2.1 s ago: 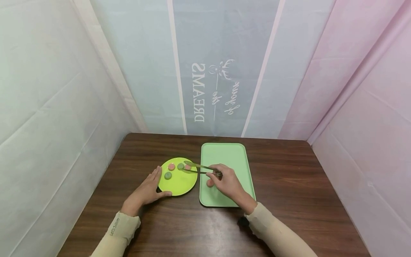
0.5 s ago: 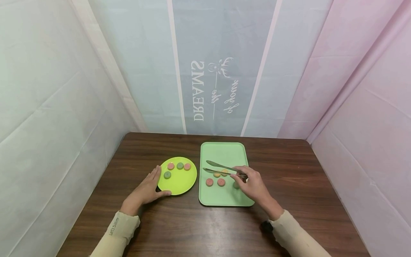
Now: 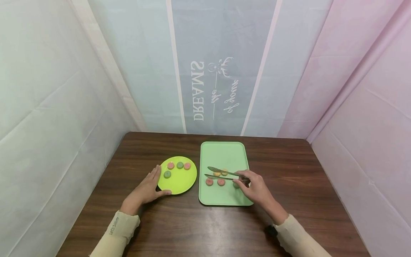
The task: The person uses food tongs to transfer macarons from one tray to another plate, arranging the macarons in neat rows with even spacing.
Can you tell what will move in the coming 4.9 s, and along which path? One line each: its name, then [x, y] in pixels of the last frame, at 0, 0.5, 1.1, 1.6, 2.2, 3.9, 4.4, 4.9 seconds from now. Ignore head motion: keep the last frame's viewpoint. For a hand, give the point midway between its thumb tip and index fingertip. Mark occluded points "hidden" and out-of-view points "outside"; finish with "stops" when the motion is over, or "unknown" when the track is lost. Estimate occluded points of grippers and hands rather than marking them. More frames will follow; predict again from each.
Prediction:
metal food tongs: [226, 176] [228, 179] [228, 182] [228, 182] [227, 184] [227, 181] [226, 178] [223, 176]
pink macaron: [209, 182] [209, 182] [209, 182] [209, 181] [209, 182] [208, 178] [207, 175] [203, 174]
right hand: [237, 180] [239, 185] [239, 187] [239, 188] [238, 189] [238, 186] [236, 183] [232, 181]

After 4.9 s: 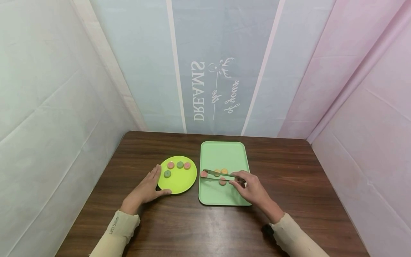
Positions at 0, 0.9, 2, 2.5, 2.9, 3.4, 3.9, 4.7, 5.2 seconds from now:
metal food tongs: [223, 177] [217, 175] [208, 174] [204, 174] [201, 174] [198, 174] [196, 173] stops
pink macaron: [204, 174] [197, 173] [188, 172] [186, 172] [183, 173] [180, 174] stops
right hand: [233, 182] [226, 179] [216, 178] [212, 178] [209, 178] [205, 177] [203, 177] stops

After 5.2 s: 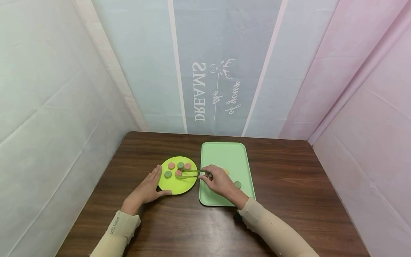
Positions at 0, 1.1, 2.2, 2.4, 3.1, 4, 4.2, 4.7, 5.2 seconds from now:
metal food tongs: [195, 173] [197, 173] [212, 173] [216, 173] [227, 172] [239, 172] [241, 174] [244, 177] [243, 178]
right hand: [202, 177] [205, 177] [222, 178] [225, 178] [236, 178] [249, 178] [253, 180] [255, 182] [255, 182]

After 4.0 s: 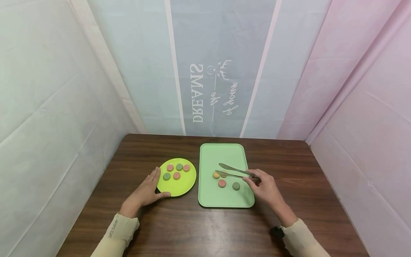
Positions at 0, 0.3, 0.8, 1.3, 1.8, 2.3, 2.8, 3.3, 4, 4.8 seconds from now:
yellow macaron: [223, 173] [223, 173] [223, 173] [223, 173] [223, 173] [223, 173] [223, 172] [223, 173] [219, 171] [212, 170]

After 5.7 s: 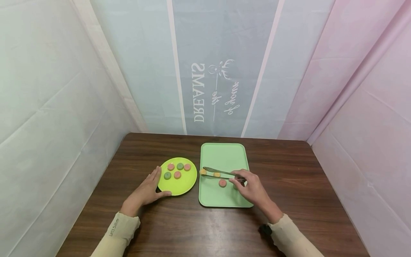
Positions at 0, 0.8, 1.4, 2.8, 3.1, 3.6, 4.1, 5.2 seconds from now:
metal food tongs: [223, 175] [216, 176] [209, 175] [205, 178] [205, 178] [204, 175] [204, 175] [208, 175]
yellow macaron: [204, 171] [196, 173] [191, 173] [188, 177] stops
right hand: [233, 180] [225, 179] [218, 179] [212, 181] [212, 181] [211, 178] [211, 178] [217, 179]

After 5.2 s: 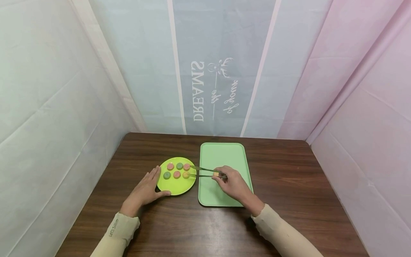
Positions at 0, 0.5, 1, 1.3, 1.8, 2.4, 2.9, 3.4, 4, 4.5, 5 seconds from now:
metal food tongs: [207, 173] [218, 170] [229, 171] [233, 171] [237, 173] [237, 174] [236, 174] stops
right hand: [216, 177] [227, 175] [238, 176] [243, 177] [247, 178] [248, 179] [248, 178] [246, 176] stops

